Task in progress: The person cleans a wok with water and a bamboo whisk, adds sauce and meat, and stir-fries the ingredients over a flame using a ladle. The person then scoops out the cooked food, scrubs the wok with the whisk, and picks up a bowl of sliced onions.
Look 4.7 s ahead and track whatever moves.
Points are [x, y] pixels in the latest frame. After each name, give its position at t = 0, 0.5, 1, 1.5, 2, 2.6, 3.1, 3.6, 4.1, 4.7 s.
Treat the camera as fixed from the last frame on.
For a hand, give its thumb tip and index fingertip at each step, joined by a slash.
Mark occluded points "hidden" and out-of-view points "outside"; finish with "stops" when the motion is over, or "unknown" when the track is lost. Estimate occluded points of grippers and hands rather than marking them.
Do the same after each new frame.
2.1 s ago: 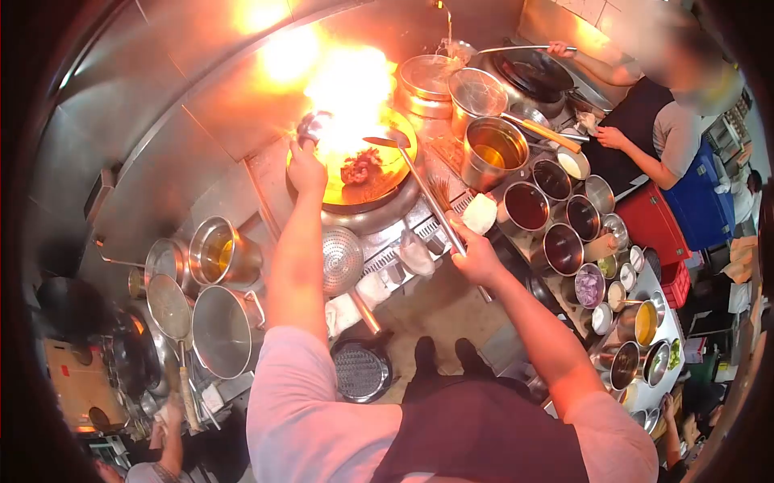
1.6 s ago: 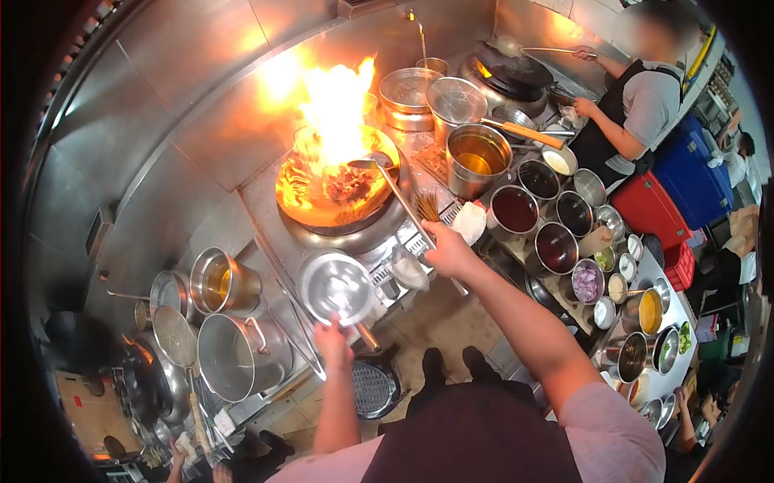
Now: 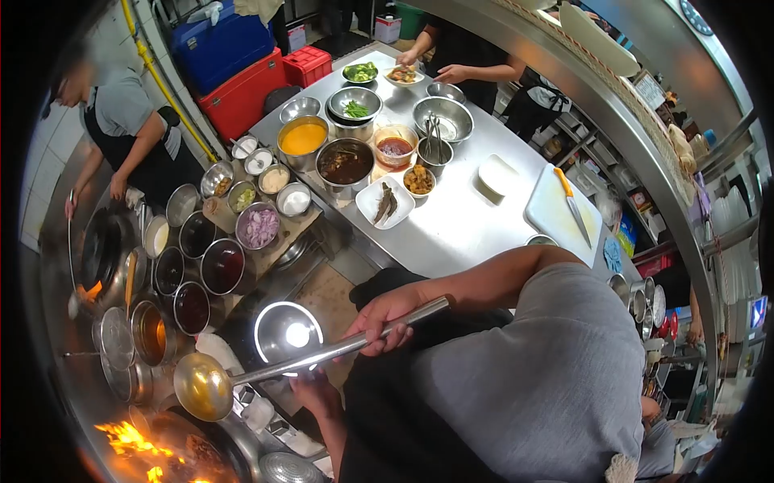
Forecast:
long steel ladle: [284, 368] [300, 373] [296, 364] [258, 318] [280, 285] [216, 180] [232, 179] [237, 182] [242, 175] [247, 170]
small steel bowl: [288, 337] [275, 393] [264, 411] [358, 271] [437, 247] stops
left hand: [297, 365]/[297, 361] [293, 411]/[295, 409] [278, 425]/[284, 421] [373, 295]/[373, 291] [416, 281]/[413, 281] [351, 303]/[349, 301] [377, 427]/[372, 428] [349, 399]/[351, 400] [349, 401]/[351, 405] [341, 388]/[341, 391]
right hand: [374, 343]/[342, 360] [383, 343]/[351, 362] [386, 335]/[356, 357] [372, 300]/[338, 318] [385, 291]/[346, 303] [297, 200]/[269, 198] [259, 204]/[250, 194] [262, 204]/[254, 197] [270, 194]/[263, 192] [266, 183]/[265, 183]

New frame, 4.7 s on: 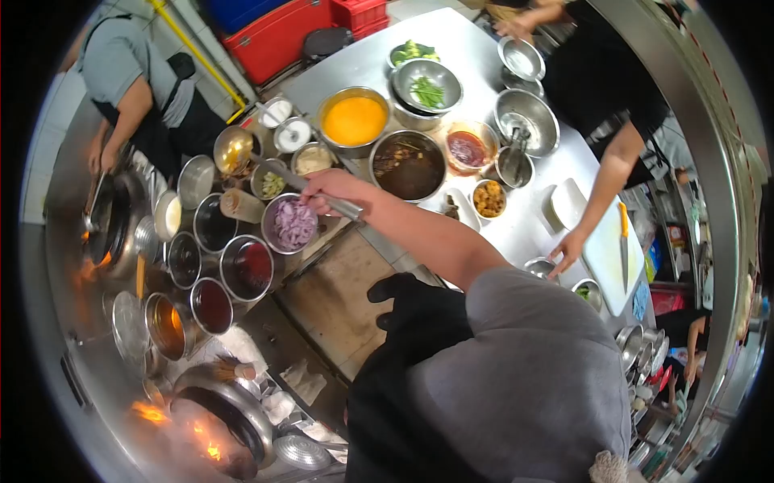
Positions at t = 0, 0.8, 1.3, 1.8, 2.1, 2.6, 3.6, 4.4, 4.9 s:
long steel ladle: [278, 171] [158, 327] [205, 445] [221, 458] [221, 453] [206, 439] [210, 442] [206, 447] [209, 450]
left hand: [365, 393]/[363, 393] [345, 409]/[349, 409] [306, 466]/[307, 464] outside outside outside [223, 443]/[219, 446] [226, 438]/[236, 440] [228, 456]/[240, 457]
right hand: [304, 192]/[303, 190] [229, 343]/[202, 314] [231, 435]/[213, 430] [227, 419]/[216, 431] [228, 409]/[219, 425] [216, 410]/[204, 421] [203, 397]/[200, 410] [207, 414]/[198, 422] [200, 417]/[194, 425]

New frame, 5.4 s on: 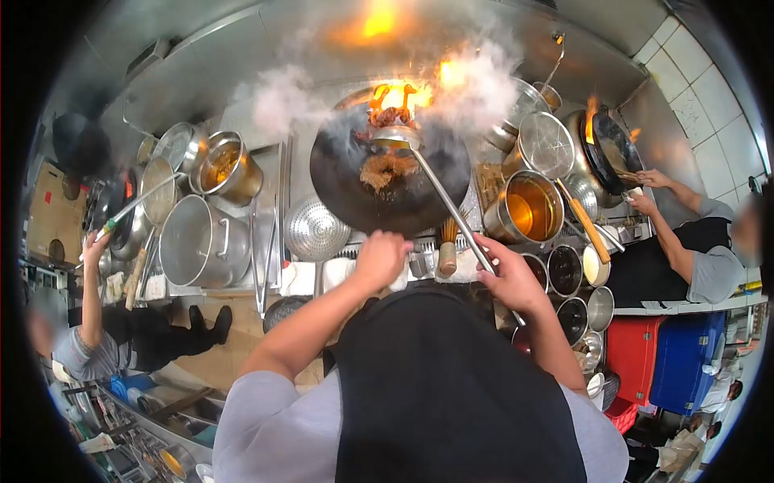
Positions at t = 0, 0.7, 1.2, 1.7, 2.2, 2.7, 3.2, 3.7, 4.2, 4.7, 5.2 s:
long steel ladle: [441, 191] [438, 190] [432, 173] [436, 193] [432, 160] [414, 168] [419, 160] [464, 216] [448, 186] [468, 222] [456, 216]
black wok: [389, 163] [390, 166] [391, 153] [388, 143] [388, 143] [388, 143] [388, 143] [392, 156] stops
left hand: [410, 246]/[398, 248] [411, 239]/[400, 243] [407, 226]/[396, 231] [378, 290]/[379, 288] [349, 349]/[351, 354] [332, 331]/[342, 343] [379, 248]/[372, 237] [414, 210]/[402, 211] [421, 240]/[408, 244] [422, 213]/[407, 222] [413, 227]/[398, 233]
right hand: [483, 275]/[476, 235] [483, 277]/[476, 241] [466, 246]/[461, 214] [478, 286]/[474, 252] [447, 223]/[450, 193] [443, 231]/[439, 202] [437, 224]/[438, 197] [532, 299]/[520, 261] [482, 246]/[476, 214] [519, 289]/[506, 257] [507, 287]/[495, 250]

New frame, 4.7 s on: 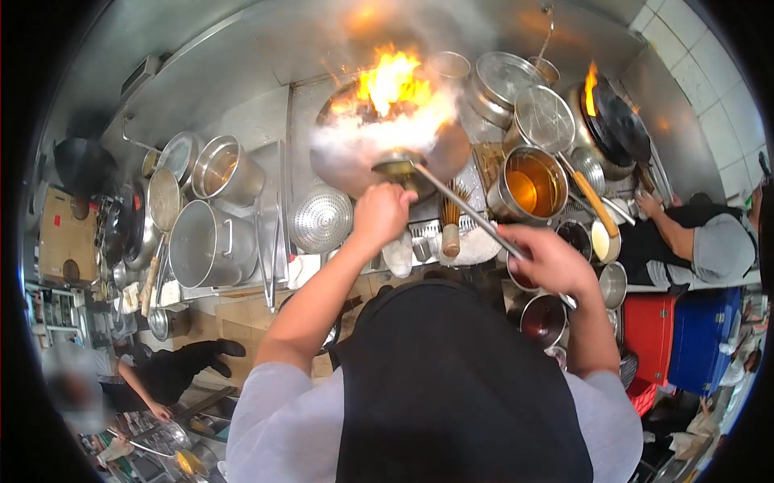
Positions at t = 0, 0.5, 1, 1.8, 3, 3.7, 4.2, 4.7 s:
long steel ladle: [457, 200] [445, 195] [432, 166] [421, 172] [459, 172] [450, 200] [422, 182] [413, 169]
black wok: [389, 142] [385, 147] [386, 153] [380, 143] [380, 124] [392, 131] [385, 136] [385, 135]
white cloth: [398, 255] [398, 255] [398, 255] [398, 255] [364, 204] [399, 204] stops
left hand: [413, 196]/[399, 205] [406, 210]/[392, 217] [408, 235]/[395, 241] [402, 208]/[391, 213] [351, 185]/[370, 184] [394, 187]/[403, 187] [396, 195]/[403, 197] [391, 191]/[400, 191]
right hand: [516, 266]/[500, 234] [503, 265]/[488, 227] [478, 229]/[464, 198] [476, 256]/[466, 220] [499, 260]/[497, 227] [504, 268]/[488, 230] [473, 253]/[459, 217] [453, 234]/[444, 202]

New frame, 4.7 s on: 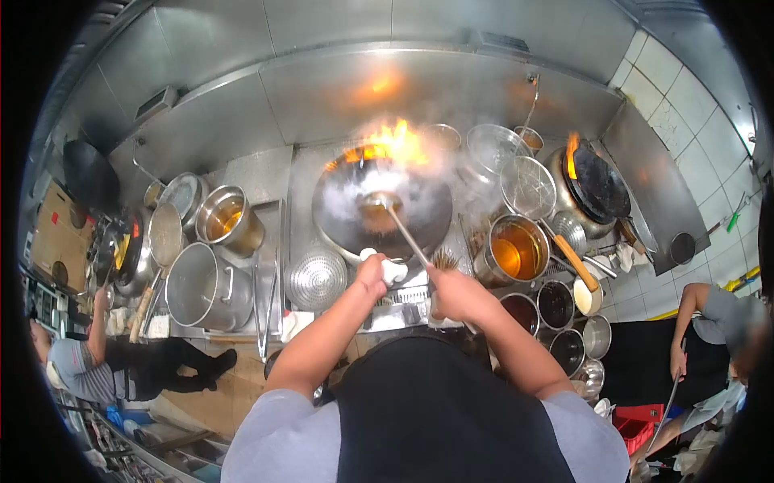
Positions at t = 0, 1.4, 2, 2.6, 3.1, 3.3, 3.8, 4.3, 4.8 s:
long steel ladle: [408, 238] [438, 199] [429, 193] [434, 215] [447, 269] [445, 255] [430, 264] [428, 230] [443, 268]
black wok: [382, 205] [376, 210] [355, 204] [382, 197] [388, 217] [389, 204] [380, 213] [383, 215] [389, 204]
white cloth: [392, 270] [365, 285] [344, 295] [380, 261] [387, 283] [388, 264] [384, 279] [382, 304] [387, 269]
left hand: [385, 257]/[393, 257] [368, 269]/[379, 271] [344, 277]/[358, 278] [378, 247]/[380, 245] [380, 264]/[390, 266] [383, 251]/[391, 252] [379, 267]/[388, 266] [383, 290]/[389, 290] [383, 252]/[387, 254]
right hand: [442, 296]/[434, 268] [476, 296]/[477, 254] [466, 310]/[464, 277] [438, 258]/[444, 236] [511, 324]/[492, 290] [487, 301]/[474, 275] [487, 331]/[473, 298] [462, 293]/[455, 263] [464, 300]/[456, 277]

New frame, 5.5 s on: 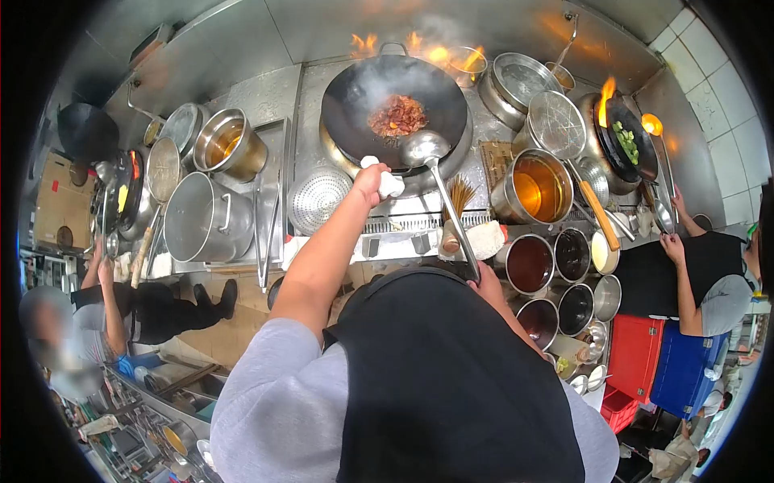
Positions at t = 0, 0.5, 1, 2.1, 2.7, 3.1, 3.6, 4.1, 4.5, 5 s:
long steel ladle: [443, 196] [444, 198] [443, 196] [427, 158] [422, 145] [419, 138] [422, 171] [419, 152] stops
black wok: [394, 115] [394, 111] [394, 112] [395, 129] [391, 142] [395, 133] [395, 124] [397, 112] stops
white cloth: [388, 184] [389, 184] [388, 184] [395, 194] [395, 228] [391, 223] [401, 182] [400, 189] [409, 220] [396, 240]
left hand: [388, 166]/[389, 168] [388, 166]/[389, 169] [386, 166]/[387, 169] [387, 179]/[399, 181] [393, 210]/[401, 211] [391, 209]/[395, 207] [392, 167]/[397, 167] [391, 165]/[402, 173] [400, 195]/[419, 201] [396, 211]/[416, 210]
right hand: [471, 281]/[476, 259] [466, 280]/[471, 269] [467, 282]/[469, 266] [451, 201]/[447, 191] [448, 197]/[442, 179] [445, 196]/[439, 166] [453, 213]/[444, 186] [416, 173]/[445, 130] [222, 411]/[231, 414] [266, 220]/[257, 245]

